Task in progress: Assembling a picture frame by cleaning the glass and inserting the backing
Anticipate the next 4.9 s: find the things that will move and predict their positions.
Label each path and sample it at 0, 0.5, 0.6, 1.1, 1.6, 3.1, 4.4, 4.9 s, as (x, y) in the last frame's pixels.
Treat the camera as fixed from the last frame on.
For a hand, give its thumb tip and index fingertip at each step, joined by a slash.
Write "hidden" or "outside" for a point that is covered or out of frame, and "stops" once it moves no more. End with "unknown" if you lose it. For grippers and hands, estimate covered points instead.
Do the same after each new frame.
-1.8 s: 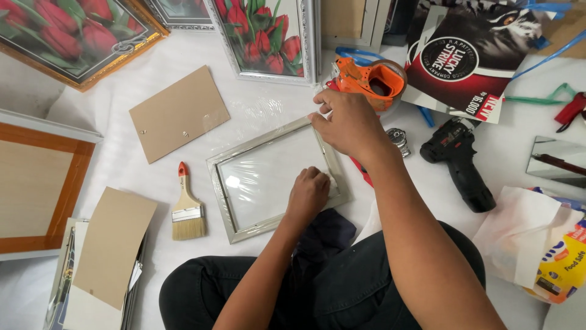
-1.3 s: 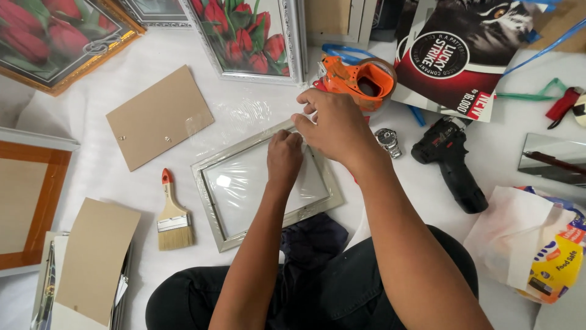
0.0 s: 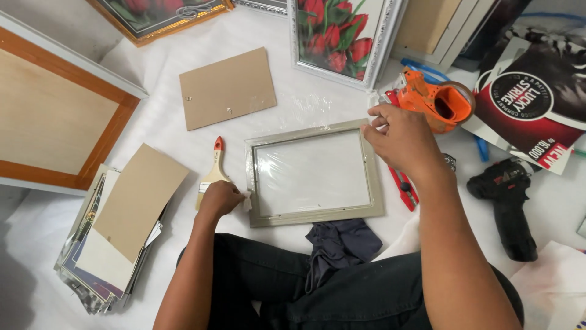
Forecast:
paintbrush with orange-tipped handle: (215, 176) (218, 173) (213, 176) (294, 182) (363, 132) (377, 153) (260, 164) (347, 140)
small white tissue wad: (247, 201) (247, 179) (247, 179) (247, 179) hidden hidden hidden hidden
left hand: (241, 199)/(237, 200) (227, 174)/(216, 172) (221, 171)/(213, 171) (312, 165)/(299, 164) (269, 176)/(251, 170) (260, 149)/(248, 146) (251, 153)/(240, 145) (257, 151)/(246, 144)
right hand: (365, 128)/(371, 115) (356, 139)/(362, 128) (356, 141)/(362, 129) (306, 197)/(311, 186) (365, 147)/(372, 137) (380, 155)/(406, 152) (261, 169)/(264, 157) (354, 143)/(354, 128)

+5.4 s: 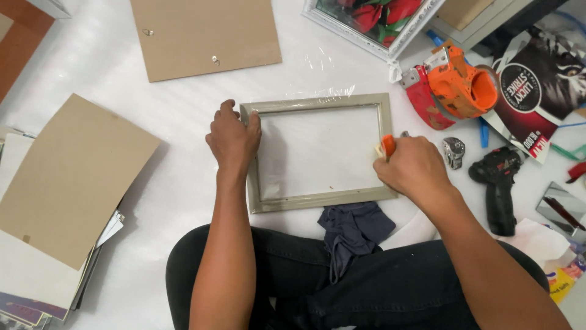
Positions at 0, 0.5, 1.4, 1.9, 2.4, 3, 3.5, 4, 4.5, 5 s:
paintbrush with orange-tipped handle: (385, 149) (300, 173) (385, 119) (303, 137) (364, 120) (339, 144) (312, 173) (360, 156) (386, 129) (392, 114)
left hand: (252, 116)/(232, 105) (250, 116)/(229, 107) (254, 109)/(227, 98) (253, 106)/(225, 96) (257, 106)/(229, 96) (255, 105)/(227, 96) stops
right hand: (386, 163)/(390, 160) (300, 183)/(292, 169) (384, 121)/(387, 106) (313, 139)/(310, 129) (375, 121)/(374, 109) (353, 148)/(348, 137) (330, 179)/(319, 170) (377, 158)/(367, 145) (394, 123)/(393, 127) (403, 105)/(401, 106)

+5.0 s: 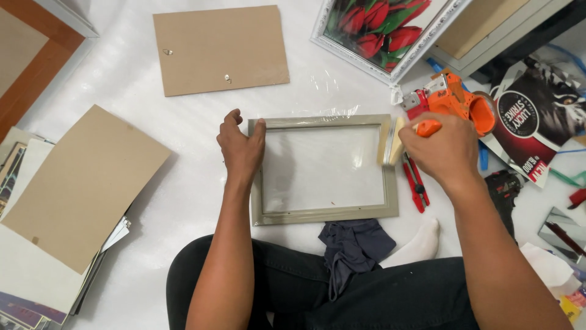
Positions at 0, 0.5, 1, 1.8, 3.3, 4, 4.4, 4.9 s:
paintbrush with orange-tipped handle: (399, 139) (300, 189) (342, 177) (348, 206) (206, 181) stops
red tulip print with beige back: hidden hidden hidden hidden hidden (123, 181) (119, 176) (135, 165)
left hand: (261, 124)/(237, 115) (243, 120)/(217, 114) (246, 122)/(222, 115) (334, 202)/(341, 189) (150, 206)/(121, 177) (136, 203)/(90, 181) (140, 204)/(100, 183) (146, 203)/(133, 187)
right hand: (410, 131)/(408, 132) (311, 185)/(305, 176) (353, 174)/(350, 170) (361, 230)/(353, 206) (303, 191)/(298, 184) (146, 199)/(142, 175) (127, 192)/(139, 184) (179, 155)/(182, 154)

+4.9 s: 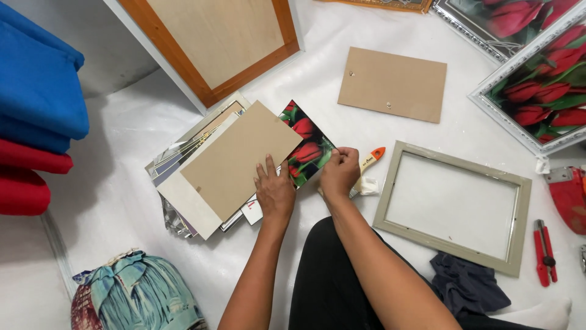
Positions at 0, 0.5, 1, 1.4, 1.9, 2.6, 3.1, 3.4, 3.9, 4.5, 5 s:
red tulip print with beige back: (302, 147) (389, 140) (506, 182) (475, 202) (497, 185) (501, 157) (488, 162) (486, 163) (494, 157) stops
left hand: (287, 178)/(285, 163) (319, 179)/(320, 146) (440, 151)/(436, 165) (409, 175)/(402, 178) (426, 174)/(411, 177) (405, 139)/(407, 142) (397, 137)/(404, 145) (395, 134)/(401, 143) (396, 128)/(403, 136) (403, 131)/(407, 141) (405, 132)/(411, 145)
right hand: (334, 152)/(337, 152) (474, 153)/(482, 152) (567, 213)/(585, 193) (534, 227)/(534, 235) (555, 216)/(548, 214) (541, 204)/(537, 203) (527, 206)/(523, 209) (525, 204)/(522, 205) (530, 203)/(528, 204) stops

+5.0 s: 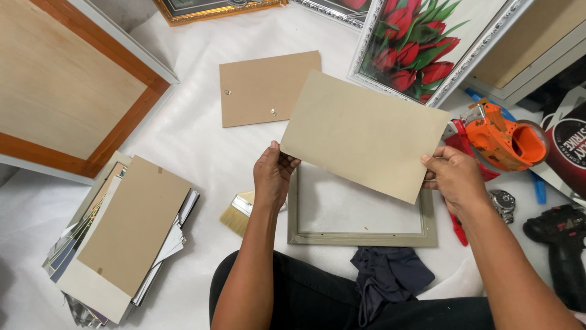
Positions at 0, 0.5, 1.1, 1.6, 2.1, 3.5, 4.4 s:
red tulip print with beige back: (365, 135) (376, 130) (373, 135) (373, 137) (362, 191) (357, 187) (357, 187)
left hand: (272, 141)/(286, 150) (286, 144)/(290, 154) (299, 148)/(298, 149) (296, 146)/(298, 154) (301, 178)/(296, 182) (329, 187)/(332, 197) (324, 183)/(331, 192)
right hand: (425, 159)/(422, 160) (438, 153)/(435, 149) (439, 154)/(435, 152) (440, 154)/(436, 152) (421, 185)/(420, 189) (331, 245)/(342, 250) (326, 222)/(333, 225)

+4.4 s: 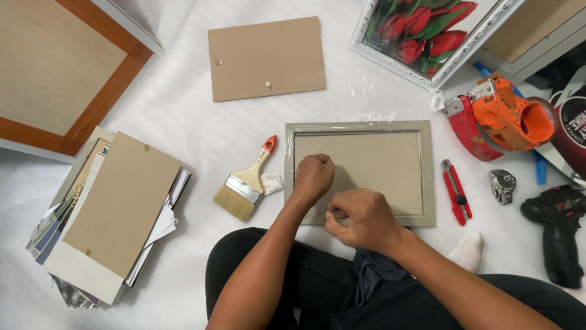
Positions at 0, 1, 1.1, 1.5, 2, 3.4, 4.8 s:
left hand: (323, 167)/(330, 177) (324, 162)/(322, 155) (324, 162)/(326, 152) (324, 151)/(327, 142) (325, 136)/(322, 142) (301, 162)/(277, 162) (301, 166)/(278, 158)
right hand: (327, 211)/(334, 214) (359, 193)/(369, 164) (361, 199)/(373, 165) (367, 202)/(374, 162) (368, 204)/(375, 163) (419, 174)/(442, 152) (398, 173)/(415, 149)

